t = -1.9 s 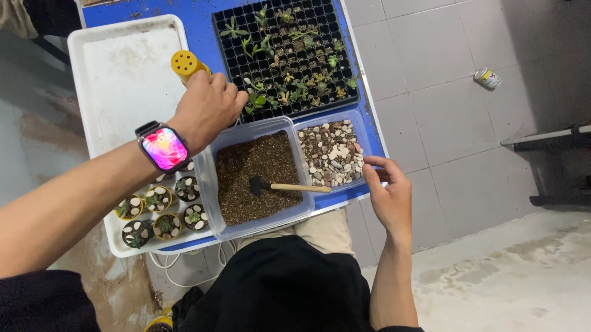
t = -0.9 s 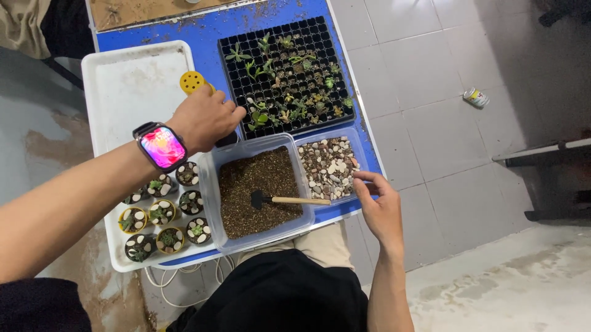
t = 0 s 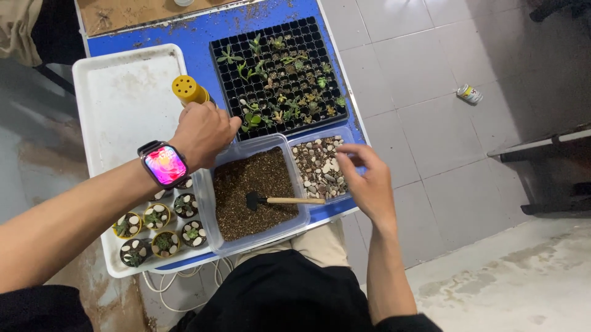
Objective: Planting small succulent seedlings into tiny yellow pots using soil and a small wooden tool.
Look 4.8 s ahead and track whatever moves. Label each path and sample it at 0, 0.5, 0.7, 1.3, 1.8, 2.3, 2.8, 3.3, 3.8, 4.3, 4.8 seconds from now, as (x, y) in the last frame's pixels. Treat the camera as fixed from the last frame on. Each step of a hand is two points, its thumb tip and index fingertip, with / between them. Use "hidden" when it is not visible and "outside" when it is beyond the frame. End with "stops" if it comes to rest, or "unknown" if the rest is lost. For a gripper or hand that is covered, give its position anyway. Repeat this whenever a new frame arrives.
small yellow plastic pot: hidden hidden hidden (210, 131) (209, 129) (208, 132) (198, 123) (208, 166) (242, 173) (250, 183) (236, 184)
left hand: (205, 148)/(217, 128) (206, 148)/(221, 127) (202, 148)/(220, 123) (205, 145)/(208, 123) (208, 146)/(207, 121) (209, 148)/(206, 124) (221, 136)/(192, 112) (231, 176)/(196, 159) (253, 188)/(236, 159) (262, 199)/(242, 178) (252, 195)/(228, 177)
right hand: (340, 156)/(336, 148) (239, 147)/(237, 122) (223, 144)/(220, 126) (213, 149)/(211, 117) (207, 151)/(206, 116) (206, 149)/(205, 118) (204, 154)/(206, 123) (209, 156)/(213, 111) (252, 188)/(265, 188) (269, 201)/(267, 193) (289, 204)/(290, 194)

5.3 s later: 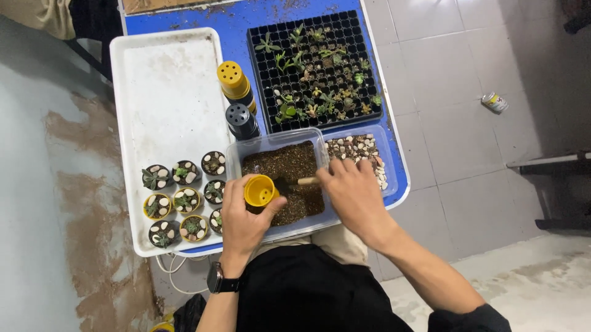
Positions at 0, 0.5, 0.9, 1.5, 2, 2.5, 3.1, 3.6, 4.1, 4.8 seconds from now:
small yellow plastic pot: (260, 191) (265, 192) (259, 191) (265, 187) (256, 193) (239, 203) stops
mini shovel with wooden handle: (310, 181) (296, 160) (289, 173) (278, 168) (298, 160) (310, 154) (288, 150) (299, 157) (314, 155) (315, 151)
left hand: (287, 200)/(258, 178) (275, 199)/(254, 177) (274, 196)/(250, 178) (283, 195)/(255, 173) (271, 202)/(248, 178) (243, 210)/(235, 185) (245, 204)/(236, 181) (244, 205)/(236, 183) (246, 208)/(238, 185) (248, 207)/(239, 185)
right hand: (326, 183)/(328, 180) (315, 164)/(303, 162) (309, 176)/(297, 174) (296, 173)/(283, 170) (312, 163)/(304, 161) (321, 157)/(321, 156) (301, 155)/(298, 155) (314, 160)/(308, 163) (329, 158)/(322, 159) (334, 154)/(325, 152)

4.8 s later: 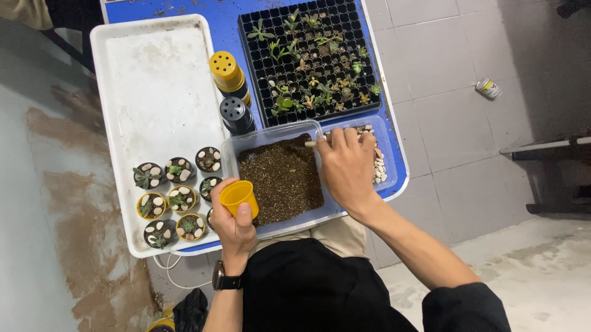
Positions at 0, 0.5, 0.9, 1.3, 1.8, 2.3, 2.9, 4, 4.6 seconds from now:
small yellow plastic pot: (238, 198) (238, 198) (238, 199) (240, 200) (258, 201) (243, 199) (216, 187) (224, 216) (222, 216)
mini shovel with wooden handle: (313, 144) (268, 155) (273, 167) (266, 153) (291, 157) (308, 150) (318, 149) (310, 150) (286, 190)
left hand: (246, 204)/(235, 181) (244, 204)/(235, 180) (243, 205)/(236, 180) (250, 205)/(242, 181) (263, 208)/(261, 181) (246, 205)/(252, 181) (199, 185)/(233, 160) (216, 223)/(228, 193) (215, 223)/(228, 192)
right hand: (332, 146)/(323, 144) (286, 155)/(275, 154) (290, 159)/(282, 162) (283, 151)/(275, 152) (304, 155)/(300, 155) (317, 151)/(316, 150) (334, 153)/(329, 151) (330, 148)/(320, 151) (303, 188)/(295, 190)

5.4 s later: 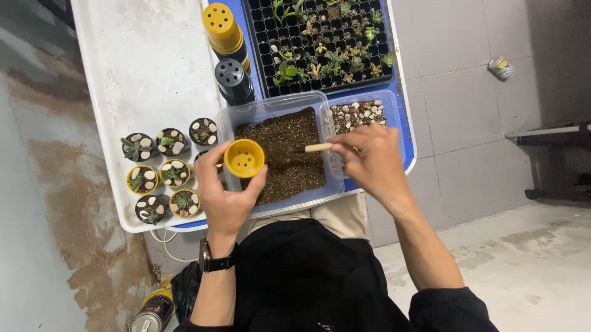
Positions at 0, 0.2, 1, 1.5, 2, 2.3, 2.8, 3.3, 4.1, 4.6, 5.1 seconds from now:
small yellow plastic pot: (244, 159) (251, 149) (268, 148) (271, 152) (263, 149) (261, 150) (258, 152) (252, 146) (270, 155) stops
mini shovel with wooden handle: (318, 148) (332, 134) (333, 133) (324, 133) (314, 166) (304, 176) (304, 175) (330, 139) (327, 134) (320, 142) (324, 154)
left hand: (261, 167)/(226, 141) (263, 160)/(241, 136) (280, 161)/(262, 131) (283, 166)/(266, 134) (273, 164)/(256, 132) (274, 163)/(254, 130) (276, 162)/(243, 136) (267, 157)/(236, 131) (283, 167)/(260, 140) (276, 171)/(258, 134) (283, 169)/(261, 140)
right hand: (331, 149)/(330, 148) (353, 135)/(351, 134) (373, 135)/(347, 136) (353, 135)/(338, 136) (325, 165)/(326, 165) (313, 175)/(314, 173) (312, 174)/(315, 173) (345, 136)/(346, 138) (359, 133)/(340, 133) (349, 145)/(336, 143) (350, 158)/(338, 157)

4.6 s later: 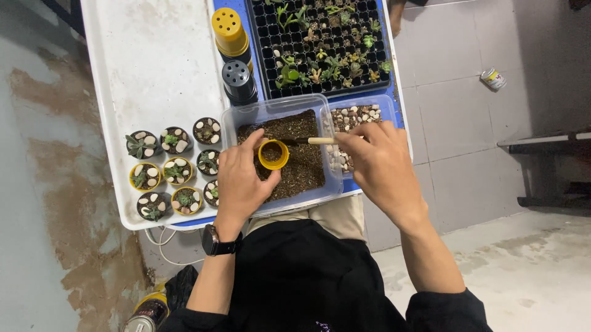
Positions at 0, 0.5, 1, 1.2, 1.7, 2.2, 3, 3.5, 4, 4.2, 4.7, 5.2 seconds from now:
mini shovel with wooden handle: (320, 141) (324, 154) (304, 175) (305, 176) (312, 163) (344, 130) (327, 140) (331, 133) (328, 142) (329, 138) (322, 159) (305, 180)
left hand: (276, 170)/(261, 133) (284, 167)/(263, 139) (285, 165)/(262, 135) (285, 163)/(262, 134) (276, 162)/(256, 130) (288, 166)/(262, 139) (289, 170)/(261, 130) (282, 169)/(265, 130) (284, 169)/(269, 132) (288, 171)/(273, 140) (286, 170)/(268, 132) (283, 167)/(269, 135)
right hand: (348, 144)/(335, 142) (349, 159)/(336, 157) (328, 179)/(317, 178) (327, 180)/(316, 179) (331, 163)/(325, 164) (374, 134)/(367, 131) (354, 140)/(344, 139) (354, 138)/(346, 136) (352, 142)/(344, 142) (355, 140)/(347, 138) (340, 164)/(334, 161) (327, 190)/(319, 184)

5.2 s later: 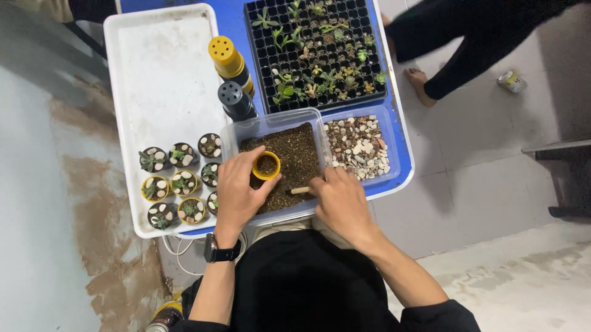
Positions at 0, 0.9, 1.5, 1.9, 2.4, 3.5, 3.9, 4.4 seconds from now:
mini shovel with wooden handle: (302, 190) (297, 194) (326, 161) (330, 156) (328, 157) (318, 154) (322, 160) (323, 161)
left hand: (279, 177)/(263, 148) (280, 177)/(258, 148) (276, 174)/(258, 145) (274, 175)/(261, 146) (284, 180)/(262, 151) (285, 179)/(265, 151) (289, 186)/(256, 165) (287, 184)/(263, 155)
right hand: (324, 200)/(316, 194) (308, 197)/(310, 198) (349, 164)/(344, 164) (356, 159)/(352, 159) (353, 159)/(350, 158) (346, 167)/(338, 159) (349, 171)/(342, 164) (353, 170)/(346, 163)

